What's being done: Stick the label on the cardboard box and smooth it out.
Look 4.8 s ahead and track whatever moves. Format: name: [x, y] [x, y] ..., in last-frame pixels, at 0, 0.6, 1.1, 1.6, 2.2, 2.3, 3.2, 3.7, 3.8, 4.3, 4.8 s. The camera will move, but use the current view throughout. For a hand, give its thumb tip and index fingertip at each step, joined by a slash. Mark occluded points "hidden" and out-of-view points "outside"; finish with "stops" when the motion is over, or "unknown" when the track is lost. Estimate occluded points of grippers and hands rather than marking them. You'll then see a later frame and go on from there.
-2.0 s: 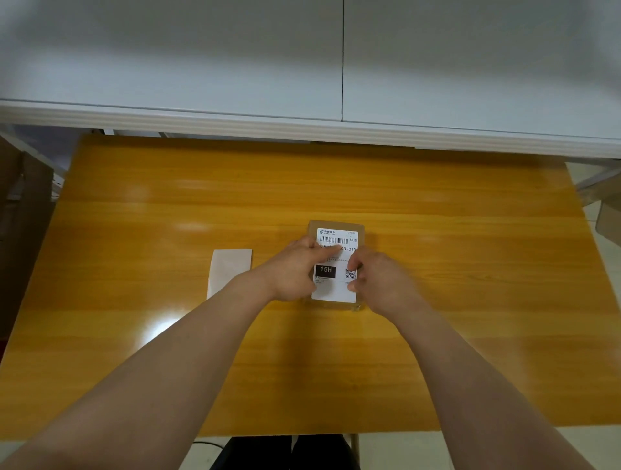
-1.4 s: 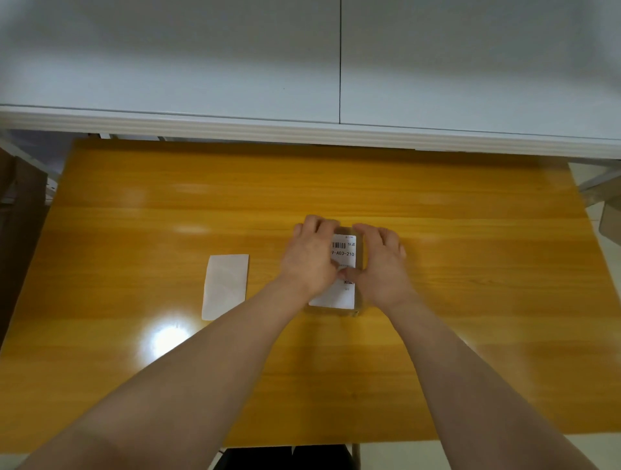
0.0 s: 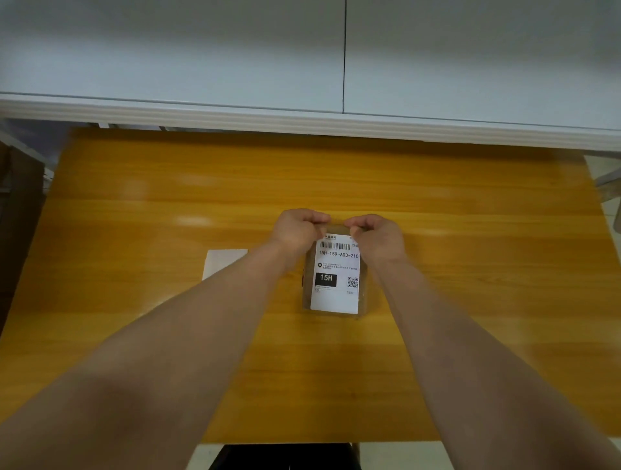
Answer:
left hand: [324, 233]/[328, 219] [328, 260]/[328, 228] [329, 234]/[328, 230] [337, 256]/[325, 230] [333, 247]/[334, 236] [333, 248]/[334, 235] [328, 261]/[316, 242] [320, 248]/[316, 239] [320, 248]/[316, 239] [315, 241]/[310, 231] [312, 267]/[310, 238]
right hand: [352, 230]/[345, 223] [337, 255]/[337, 223] [341, 240]/[334, 229] [339, 251]/[337, 210] [338, 240]/[335, 213] [339, 234]/[337, 213] [331, 258]/[326, 228] [324, 246]/[325, 228] [322, 244]/[324, 229] [330, 238]/[326, 230] [319, 253]/[317, 231]

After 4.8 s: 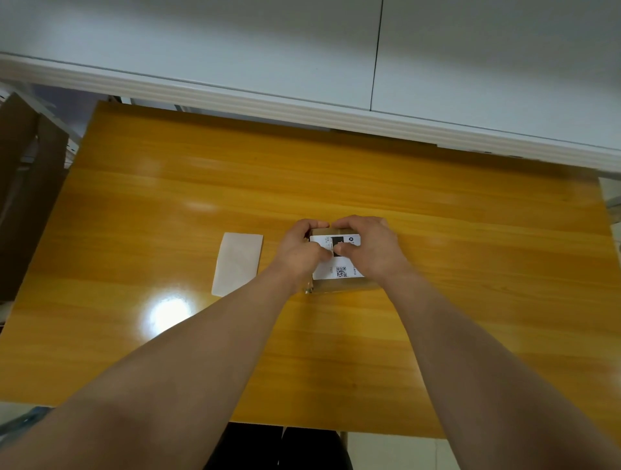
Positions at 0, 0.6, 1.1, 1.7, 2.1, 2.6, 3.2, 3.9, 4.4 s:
left hand: [327, 256]/[327, 228] [327, 238]/[328, 229] [327, 241]/[321, 216] [325, 226]/[325, 220] [335, 248]/[323, 227] [335, 240]/[329, 231] [333, 226]/[322, 217] [332, 239]/[327, 224] [322, 225]/[326, 221]
right hand: [335, 244]/[334, 223] [334, 237]/[334, 232] [328, 236]/[335, 213] [331, 221]/[336, 222] [352, 220]/[360, 205] [342, 229]/[336, 220] [340, 220]/[343, 222] [335, 237]/[343, 224] [332, 230]/[343, 224]

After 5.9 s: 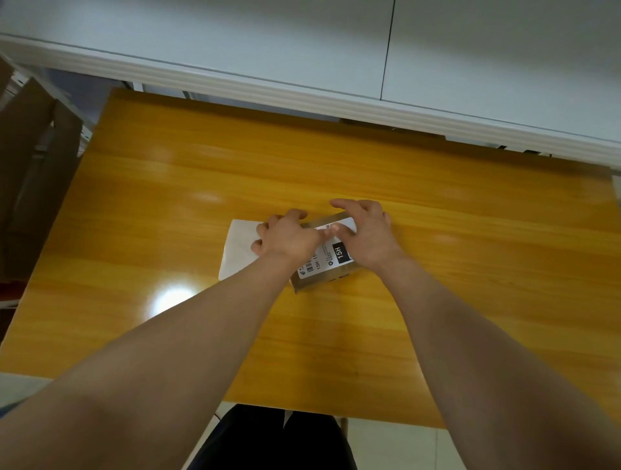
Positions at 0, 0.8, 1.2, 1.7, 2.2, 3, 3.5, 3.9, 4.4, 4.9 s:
left hand: [333, 225]/[307, 212] [317, 228]/[315, 218] [319, 227]/[318, 215] [315, 238]/[302, 210] [315, 243]/[310, 219] [320, 235]/[313, 222] [306, 271]/[303, 220] [305, 257]/[304, 223] [302, 238]/[305, 223] [302, 233]/[304, 225]
right hand: [336, 222]/[333, 199] [328, 227]/[325, 216] [333, 219]/[327, 214] [317, 239]/[316, 215] [319, 241]/[317, 216] [326, 220]/[318, 220] [316, 256]/[313, 218] [308, 239]/[311, 218] [303, 234]/[311, 220] [316, 220]/[313, 220]

